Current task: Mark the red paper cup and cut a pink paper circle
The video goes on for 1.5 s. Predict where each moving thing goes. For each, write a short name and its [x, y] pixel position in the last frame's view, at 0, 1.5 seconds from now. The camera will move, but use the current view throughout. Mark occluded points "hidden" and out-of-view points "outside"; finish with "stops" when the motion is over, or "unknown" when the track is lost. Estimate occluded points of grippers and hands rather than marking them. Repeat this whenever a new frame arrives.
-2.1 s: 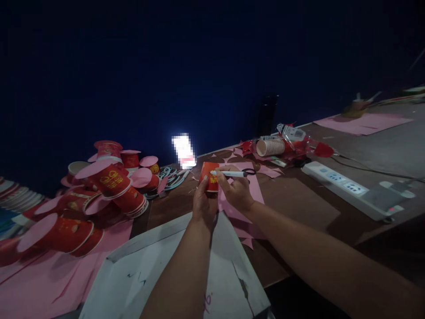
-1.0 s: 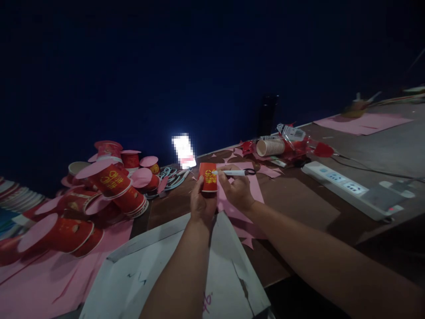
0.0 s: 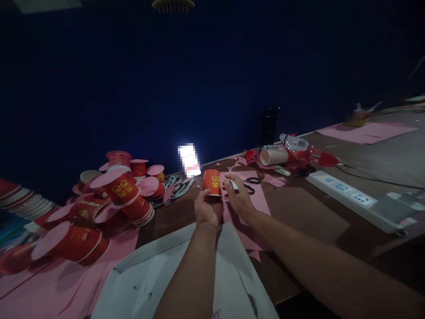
red paper cup with gold print: [212, 183] [217, 174]

